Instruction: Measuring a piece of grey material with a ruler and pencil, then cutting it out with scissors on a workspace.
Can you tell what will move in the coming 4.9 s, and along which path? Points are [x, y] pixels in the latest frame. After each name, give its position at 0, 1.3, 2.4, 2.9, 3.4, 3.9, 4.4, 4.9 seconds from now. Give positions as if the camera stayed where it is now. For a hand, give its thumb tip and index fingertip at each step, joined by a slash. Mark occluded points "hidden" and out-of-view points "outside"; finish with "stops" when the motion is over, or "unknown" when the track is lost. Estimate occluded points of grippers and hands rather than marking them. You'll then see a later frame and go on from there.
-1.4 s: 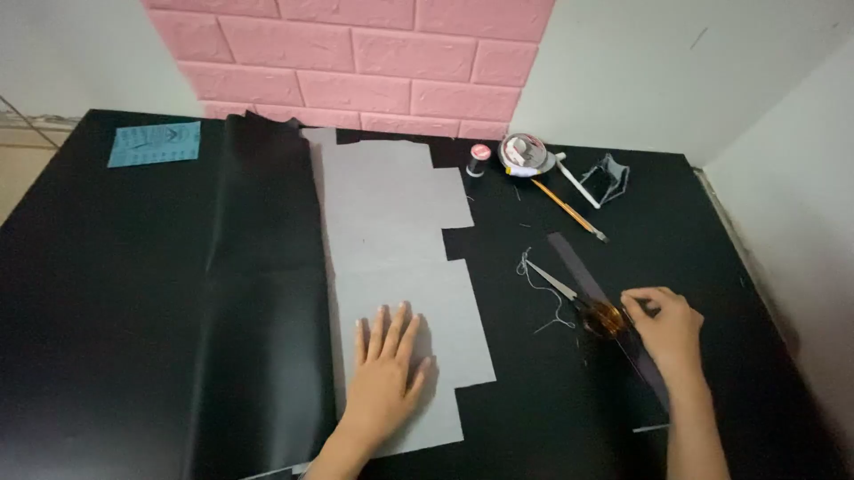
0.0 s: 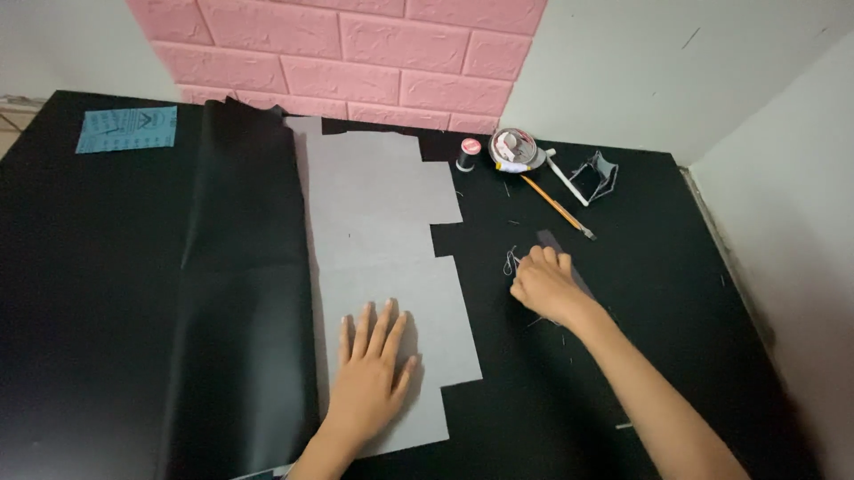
orange-handled scissors: [567, 301] [567, 301] [523, 277] [526, 205] [523, 214] stops
orange pencil: [556, 205] [554, 204] [537, 304] [560, 246] [622, 370] [614, 356] [605, 355] [600, 361]
translucent purple ruler: [584, 293] [584, 293] [584, 293] [584, 293] [584, 293] [582, 335] [577, 328] [569, 326]
looped white thread with needle: [514, 264] [647, 266] stops
right hand: [516, 282]/[524, 283] [556, 216]/[561, 211] [526, 289]/[515, 260] [551, 228]/[544, 202] [601, 366]/[628, 323] [609, 358]/[628, 315] [596, 363]/[616, 308] [586, 366]/[603, 317]

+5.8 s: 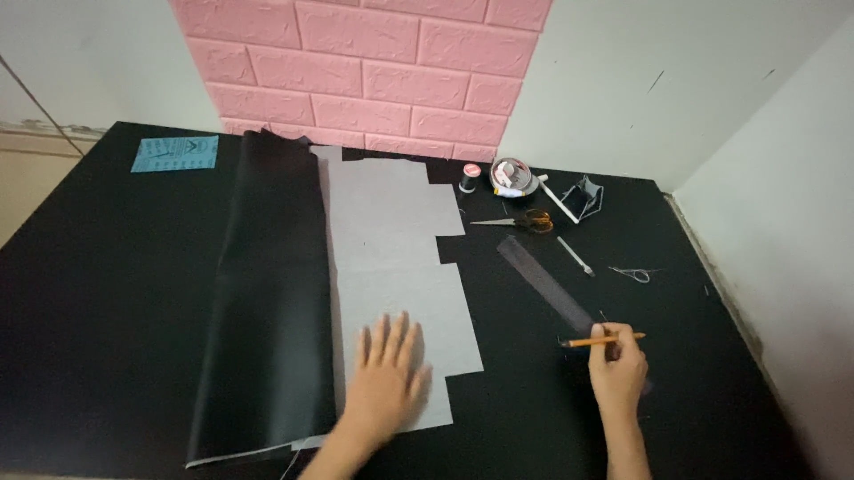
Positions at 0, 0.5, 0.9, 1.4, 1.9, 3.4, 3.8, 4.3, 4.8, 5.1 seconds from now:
orange pencil: [603, 340] [523, 341] [570, 336] [439, 382] [545, 381] [583, 373] [581, 374] [581, 376] [582, 378] [580, 368]
translucent purple ruler: [570, 311] [489, 328] [530, 305] [403, 340] [402, 331] [428, 325] stops
left hand: [432, 370]/[420, 325] [452, 434]/[447, 377] [414, 402]/[396, 339] [399, 393]/[388, 342] [439, 388]/[409, 329] [444, 386]/[430, 319] stops
right hand: [595, 333]/[593, 332] [516, 332]/[521, 340] [561, 316]/[546, 322] [427, 368]/[426, 343] [525, 336]/[491, 351] [565, 339]/[535, 343] [561, 342]/[532, 343] [561, 343]/[531, 345] [560, 343]/[532, 344] [548, 337]/[543, 332]

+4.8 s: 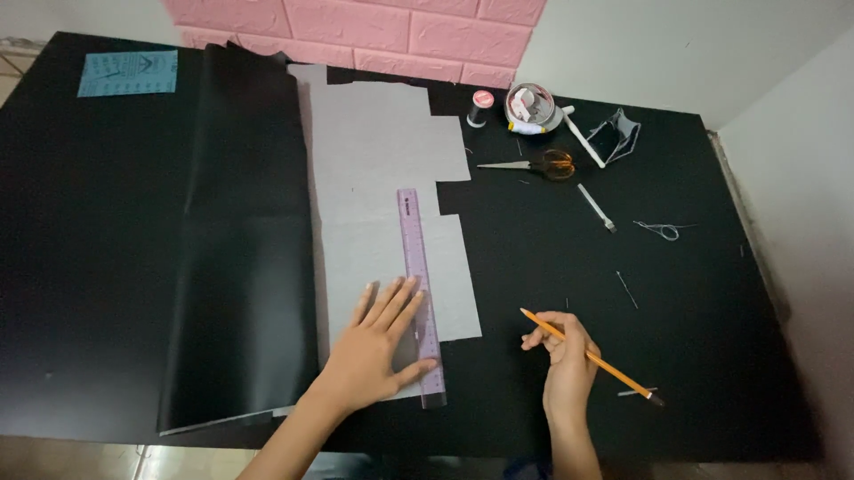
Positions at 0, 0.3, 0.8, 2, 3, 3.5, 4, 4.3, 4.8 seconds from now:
orange pencil: [591, 357] [591, 348] [486, 211] [446, 178] [452, 190] [467, 249] [490, 319] [484, 311] [439, 196]
right hand: [571, 317]/[538, 316] [557, 311]/[551, 305] [449, 190]/[462, 223] [429, 176]/[430, 202] [435, 183]/[440, 212] [440, 242]/[449, 268] [455, 302]/[457, 330] [453, 300]/[458, 330] [423, 201]/[430, 229]

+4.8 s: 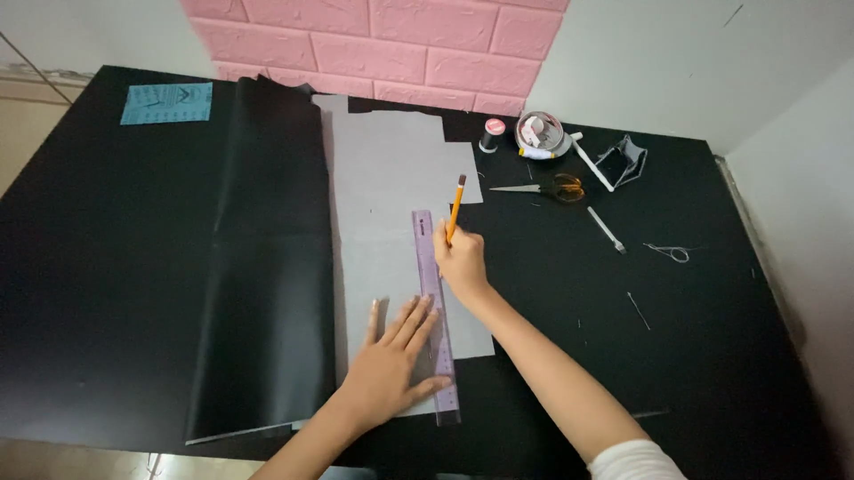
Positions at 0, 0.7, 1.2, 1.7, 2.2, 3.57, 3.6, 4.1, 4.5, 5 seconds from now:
orange pencil: [454, 220] [455, 188] [469, 258] [552, 379] [544, 357] [514, 215] [509, 210] [478, 205] [468, 202] [447, 202]
translucent purple ruler: [435, 315] [435, 315] [435, 315] [450, 349] [465, 324] [488, 242] stops
left hand: [451, 381]/[438, 308] [451, 380]/[436, 308] [451, 381]/[438, 310] [478, 426]/[468, 365] [480, 370]/[453, 312] [506, 292]/[471, 248] stops
right hand: [438, 225]/[444, 251] [439, 189]/[446, 221] [447, 262]/[451, 293] [517, 342]/[513, 315] [529, 346]/[506, 311] [477, 197]/[470, 218] [463, 196]/[462, 219] [433, 207]/[456, 224] [431, 210]/[451, 224] [435, 214]/[454, 220]

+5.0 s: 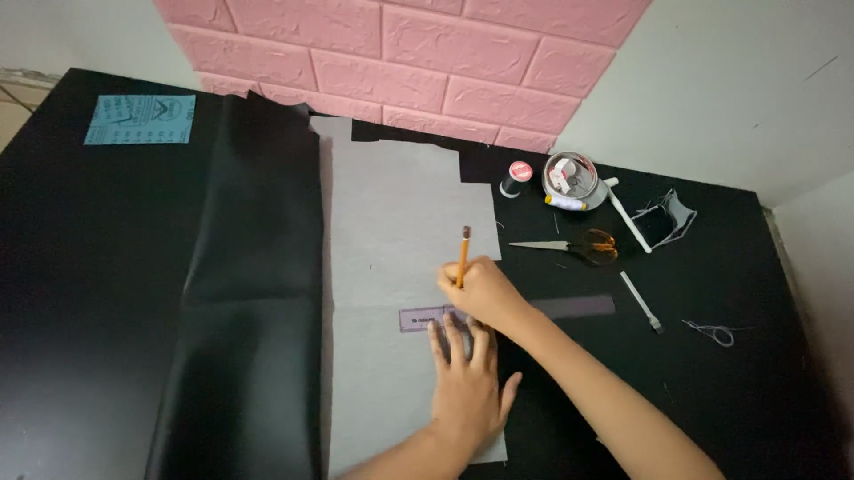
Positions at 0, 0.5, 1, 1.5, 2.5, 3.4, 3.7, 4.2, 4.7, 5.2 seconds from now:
orange pencil: [462, 265] [493, 262] [470, 261] [471, 254] [481, 258] [476, 258] [482, 264] [471, 257] [463, 259] [581, 433]
translucent purple ruler: [507, 313] [507, 313] [507, 313] [507, 313] [507, 313] [507, 313] [507, 313] [507, 313] [507, 313] [512, 361]
left hand: [521, 378]/[489, 326] [524, 377]/[488, 318] [522, 380]/[488, 326] [526, 380]/[491, 327] [525, 378]/[489, 320] [523, 377]/[488, 321] [521, 376]/[489, 323] [520, 376]/[488, 323] [521, 378]/[485, 324] [508, 389]/[495, 370]
right hand: [447, 277]/[468, 288] [464, 269]/[494, 289] [437, 269]/[462, 295] [439, 267]/[454, 295] [459, 269]/[485, 287] [450, 264]/[479, 285] [441, 269]/[463, 296] [437, 265]/[455, 294] [438, 269]/[463, 290] [531, 388]/[529, 347]

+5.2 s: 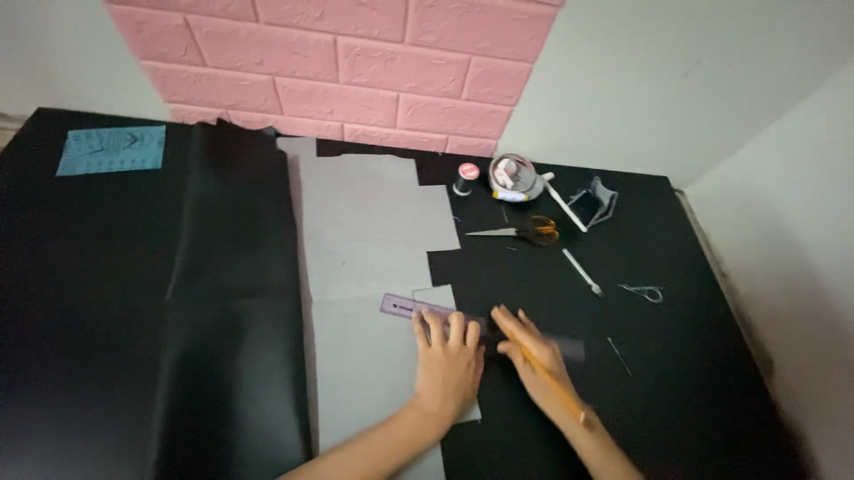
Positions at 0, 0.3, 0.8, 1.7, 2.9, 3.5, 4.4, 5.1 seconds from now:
orange-handled scissors: [519, 232] [519, 232] [519, 232] [523, 233] [555, 421] outside [465, 474] [463, 471]
orange pencil: [544, 373] [540, 441] [584, 427] [503, 409] stops
translucent purple ruler: [483, 328] [504, 369] [591, 366] stops
left hand: [481, 350]/[468, 334] [492, 408]/[495, 355] [396, 479]/[367, 420] [410, 466]/[361, 405] [379, 476]/[416, 409] [439, 463]/[443, 440] [437, 470]/[447, 441] [436, 470]/[447, 441]
right hand: [500, 345]/[495, 311] [510, 409]/[515, 358] [580, 369]/[590, 354] [553, 241]/[544, 227] [576, 479]/[556, 450] outside outside outside

